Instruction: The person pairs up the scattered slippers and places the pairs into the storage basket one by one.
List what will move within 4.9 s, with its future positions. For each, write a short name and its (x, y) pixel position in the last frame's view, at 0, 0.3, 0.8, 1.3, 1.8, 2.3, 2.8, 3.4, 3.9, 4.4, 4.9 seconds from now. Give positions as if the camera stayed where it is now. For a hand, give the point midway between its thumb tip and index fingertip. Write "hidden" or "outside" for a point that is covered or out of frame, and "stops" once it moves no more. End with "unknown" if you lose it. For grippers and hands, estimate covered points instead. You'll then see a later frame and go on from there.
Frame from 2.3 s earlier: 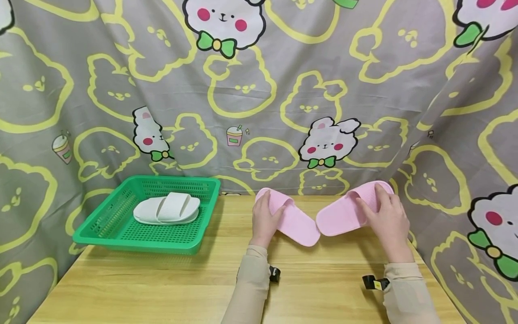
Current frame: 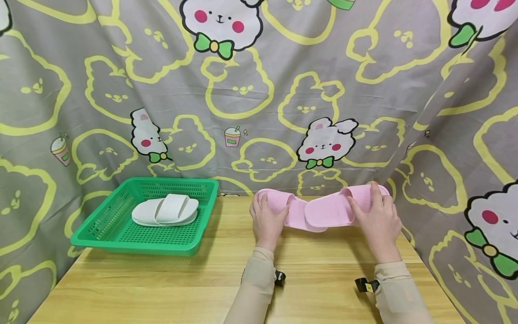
pink slipper: (291, 211) (291, 211) (292, 211) (296, 210) (296, 210) (297, 209) (295, 208) (291, 206) (287, 205) stops
pink slipper: (346, 207) (346, 207) (346, 207) (343, 209) (338, 210) (340, 208) (333, 208) (327, 205) (323, 203) stops
left hand: (278, 200) (278, 200) (280, 202) (289, 205) (290, 206) (291, 204) (289, 204) (283, 202) (280, 202) stops
right hand: (364, 192) (364, 192) (362, 194) (359, 194) (353, 195) (356, 196) (346, 198) (337, 201) (333, 203) (333, 205) (334, 208)

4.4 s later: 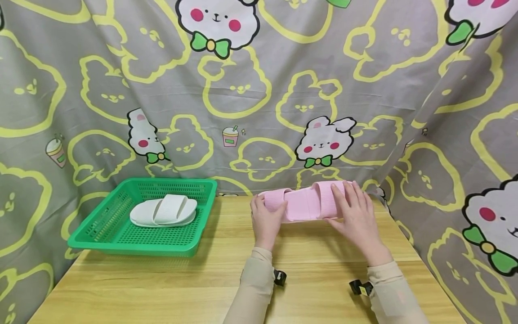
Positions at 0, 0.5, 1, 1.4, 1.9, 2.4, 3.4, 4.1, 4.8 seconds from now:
pink slipper: (282, 202) (283, 202) (284, 203) (286, 204) (288, 204) (289, 204) (292, 204) stops
left hand: (276, 200) (276, 199) (279, 199) (281, 199) (283, 197) (284, 196) (292, 201) (292, 208) (296, 210)

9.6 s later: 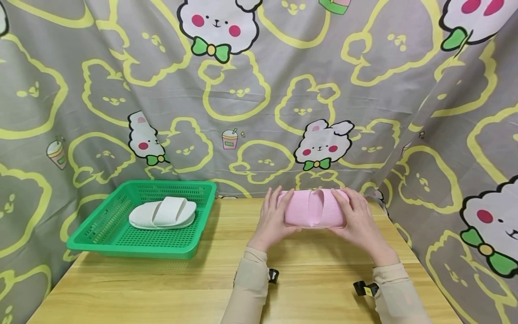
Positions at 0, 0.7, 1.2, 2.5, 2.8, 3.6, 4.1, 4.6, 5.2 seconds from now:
left hand: (298, 211) (293, 201) (284, 206) (233, 226) (216, 230) (166, 239) (150, 241) (148, 243) unknown

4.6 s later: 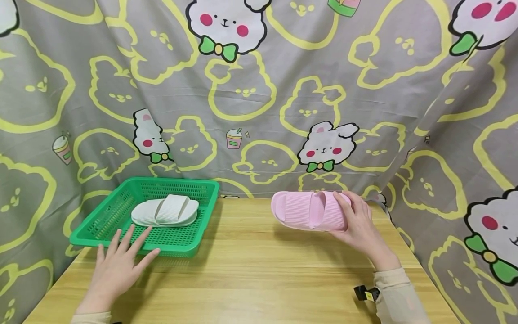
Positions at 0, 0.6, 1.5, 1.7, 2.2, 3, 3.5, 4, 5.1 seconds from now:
pink slipper: (299, 210) (296, 207) (280, 205) (277, 205) (270, 202) (258, 195) (249, 193) (238, 188) (218, 186)
pink slipper: (328, 211) (326, 209) (308, 206) (306, 205) (299, 202) (287, 195) (279, 193) (267, 189) (246, 185)
right hand: (333, 215) (330, 214) (311, 211) (310, 209) (302, 206) (289, 199) (280, 196) (269, 191) (247, 188)

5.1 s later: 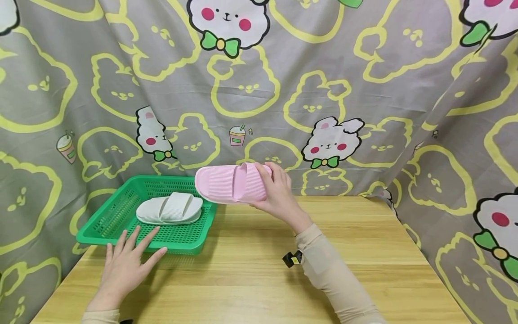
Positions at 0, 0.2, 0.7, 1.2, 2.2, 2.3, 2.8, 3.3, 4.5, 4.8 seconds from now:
pink slipper: (222, 184) (218, 184) (210, 184) (203, 182) (185, 182) (183, 183) (174, 188) (165, 193) (160, 205) (158, 206)
pink slipper: (250, 183) (246, 183) (237, 182) (228, 180) (210, 180) (208, 180) (198, 184) (188, 188) (180, 198) (178, 199)
right hand: (251, 186) (247, 185) (238, 185) (230, 182) (211, 180) (209, 181) (198, 183) (189, 187) (181, 196) (179, 198)

